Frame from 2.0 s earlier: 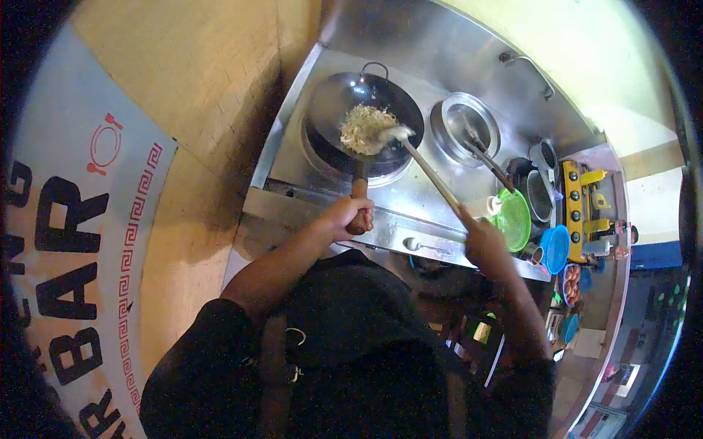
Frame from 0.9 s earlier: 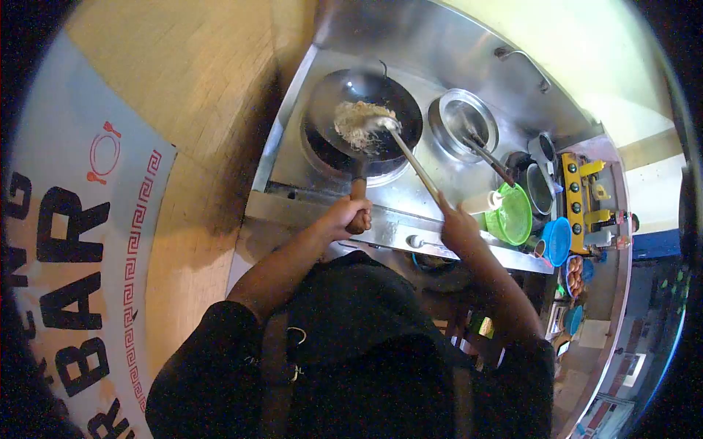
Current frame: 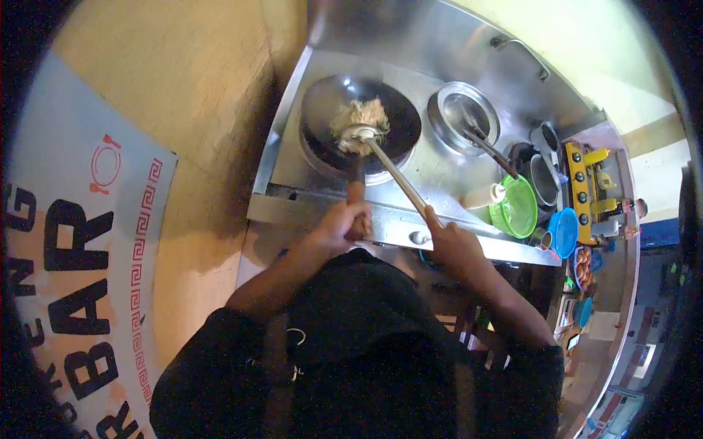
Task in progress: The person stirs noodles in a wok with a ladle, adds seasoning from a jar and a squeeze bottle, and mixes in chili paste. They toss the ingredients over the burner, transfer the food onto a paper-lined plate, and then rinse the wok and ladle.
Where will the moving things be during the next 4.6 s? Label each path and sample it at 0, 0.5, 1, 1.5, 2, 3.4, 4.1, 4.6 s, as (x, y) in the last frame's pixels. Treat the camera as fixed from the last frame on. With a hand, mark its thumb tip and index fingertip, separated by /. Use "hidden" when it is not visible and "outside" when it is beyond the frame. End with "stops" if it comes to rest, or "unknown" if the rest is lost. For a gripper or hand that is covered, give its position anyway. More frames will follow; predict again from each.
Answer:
long metal ladle: (402, 180) (413, 160) (406, 176) (432, 163) (399, 172) (399, 176) (391, 154) (391, 141)
left hand: (370, 208)/(368, 214) (371, 199)/(370, 204) (370, 208)/(368, 213) (374, 199)/(372, 201) (364, 201)/(362, 205) (374, 209)/(372, 214) (371, 200)/(368, 204) (381, 200)/(379, 204)
right hand: (439, 232)/(431, 199) (440, 213)/(436, 183) (446, 227)/(437, 195) (480, 211)/(465, 185) (436, 215)/(425, 183) (438, 223)/(425, 191) (418, 203)/(415, 175) (417, 179)/(410, 155)

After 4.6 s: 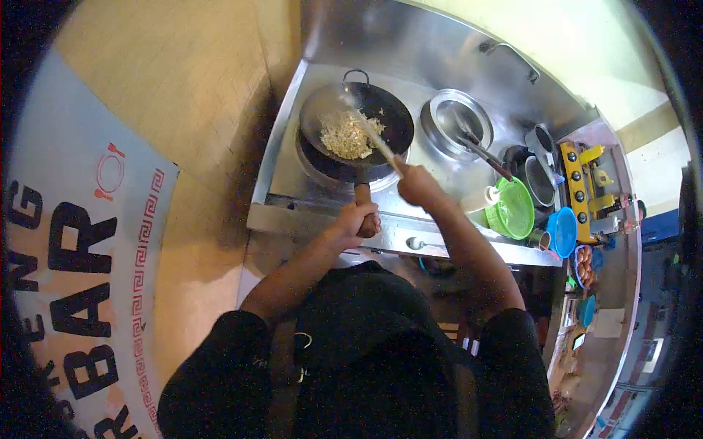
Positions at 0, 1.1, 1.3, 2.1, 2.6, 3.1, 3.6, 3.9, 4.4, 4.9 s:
black wok with wooden handle: (356, 124) (369, 133) stops
long metal ladle: (383, 148) (384, 170) stops
clear plastic tub of chili paste: hidden hidden hidden outside outside outside (416, 389) (417, 303) (428, 198) (440, 185)
small purple plastic spoon: hidden hidden hidden outside outside outside (414, 392) (417, 309) (420, 217) (438, 192)
left hand: (375, 205)/(374, 209) (367, 279)/(364, 271) (361, 296)/(358, 289) (356, 389)/(358, 377) (342, 427)/(344, 414) outside (399, 395)/(434, 357) (400, 327)/(421, 269) (424, 227)/(409, 174) (433, 216)/(411, 161)
right hand: (410, 183)/(402, 160) (404, 205)/(400, 190) (395, 215)/(400, 208) outside outside outside (414, 413)/(418, 408) (432, 336)/(434, 328) (442, 230)/(440, 220) (467, 206)/(460, 193)

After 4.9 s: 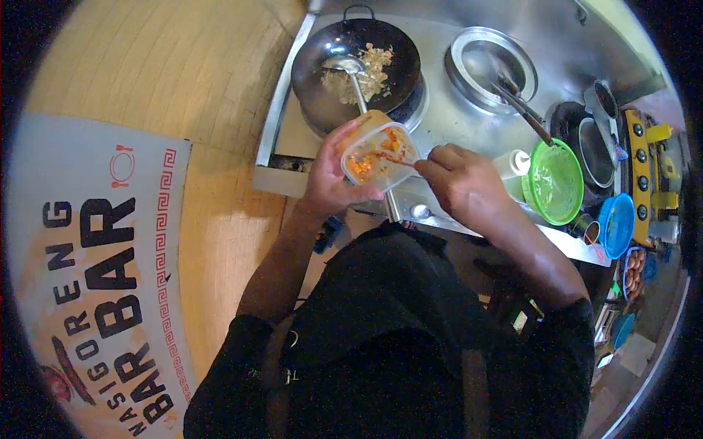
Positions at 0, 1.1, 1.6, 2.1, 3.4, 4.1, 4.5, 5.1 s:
long metal ladle: (362, 108) (362, 108) (362, 108) (362, 108) (362, 108) hidden hidden (391, 87)
clear plastic tub of chili paste: (379, 155) (274, 158) (258, 225) (242, 267) (246, 307) (304, 409) hidden hidden
small purple plastic spoon: (395, 160) (401, 67) (395, 77) (273, 242) hidden (296, 401) hidden hidden
left hand: (379, 195)/(356, 121) (291, 168)/(257, 151) (268, 237)/(246, 217) (251, 285)/(240, 244) (256, 311)/(256, 297) (306, 406)/(307, 401) (289, 402)/(290, 398) (336, 264)/(342, 273)
right hand: (435, 183)/(423, 164) (417, 73)/(417, 70) (393, 67)/(399, 66) (286, 231)/(279, 228) (336, 84)/(339, 77) (265, 395)/(251, 389) (305, 206)/(315, 166) (409, 114)/(398, 87)

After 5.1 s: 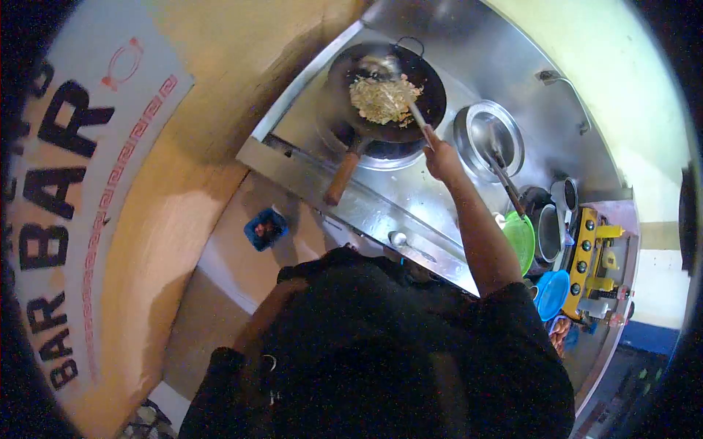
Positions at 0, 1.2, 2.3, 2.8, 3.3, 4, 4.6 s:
long metal ladle: (421, 123) (438, 142) (429, 173) (409, 103) (401, 138) (430, 161) (413, 155)
left hand: (303, 266)/(301, 277) (377, 175)/(371, 181) (376, 172)/(371, 177) (332, 230)/(334, 240) unknown
right hand: (428, 152)/(430, 126) (451, 187)/(451, 158) (451, 222)/(449, 193) (421, 144)/(421, 114) (422, 180)/(418, 148) (441, 203)/(442, 177) (419, 208)/(425, 172)

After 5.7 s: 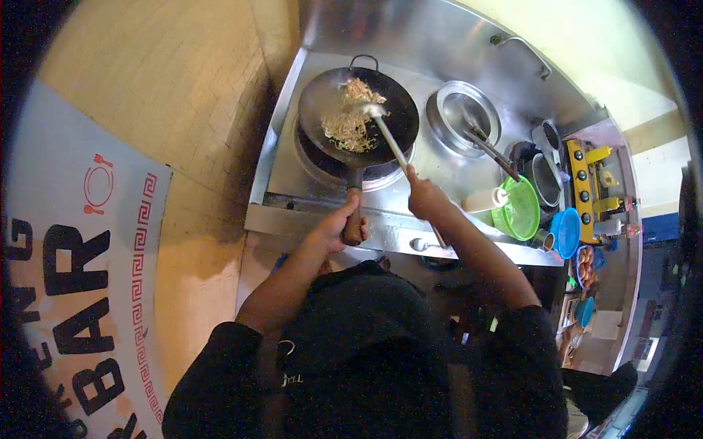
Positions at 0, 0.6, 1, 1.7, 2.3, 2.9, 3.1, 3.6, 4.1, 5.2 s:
black wok with wooden handle: (358, 116) (361, 118) (360, 124) (357, 122) (354, 115) (357, 118) (359, 132) (354, 116) (358, 127) (358, 117)
long metal ladle: (400, 157) (380, 158) (425, 181) (394, 172) (407, 177) (402, 184) (426, 168) (415, 135) (418, 159) (378, 132)
left hand: (360, 197)/(364, 206) (372, 211)/(369, 215) (376, 209)/(373, 215) (378, 214)/(376, 220) (379, 115)/(409, 132) (372, 209)/(372, 216) (378, 223)/(375, 231) (363, 208)/(359, 212) (382, 220)/(379, 227) (369, 209)/(365, 214)
right hand: (422, 194)/(417, 166) (402, 188)/(392, 156) (452, 221)/(444, 192) (424, 219)/(417, 187) (437, 228)/(435, 192) (434, 229)/(425, 193) (468, 210)/(455, 179) (432, 174)/(430, 149) (442, 195)/(437, 165) (398, 163)/(396, 134)

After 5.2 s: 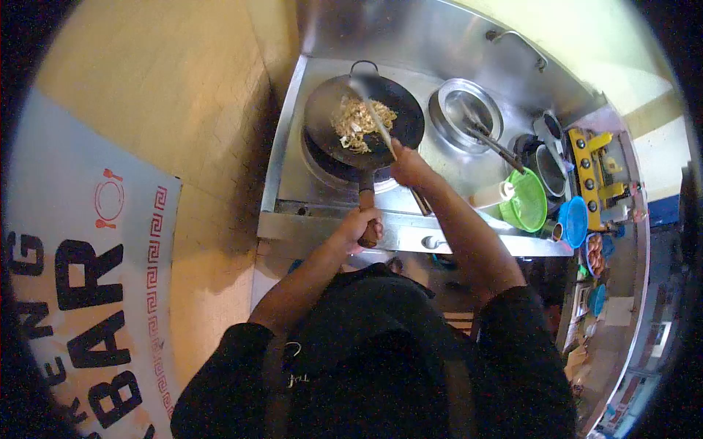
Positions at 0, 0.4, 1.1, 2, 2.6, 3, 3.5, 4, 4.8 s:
black wok with wooden handle: (364, 121) (372, 127) (363, 119) (368, 129) (367, 120) (365, 117) (365, 117) (368, 141) (357, 121)
long metal ladle: (384, 134) (430, 179) (403, 154) (410, 180) (404, 149) (423, 149) (407, 132) (432, 170) (423, 148)
left hand: (380, 210)/(377, 214) (391, 218)/(392, 223) (374, 209)/(372, 213) (390, 215)/(387, 222) (380, 211)/(378, 212) (367, 177)/(355, 168) (379, 171)/(365, 166) (391, 235)/(387, 243) (366, 215)/(365, 215)
right hand: (405, 163)/(402, 134) (457, 214)/(450, 184) (420, 192)/(417, 162) (438, 222)/(430, 189) (425, 188)/(422, 160) (442, 188)/(439, 158) (420, 164)/(418, 134) (468, 211)/(453, 177) (447, 179)/(441, 156)

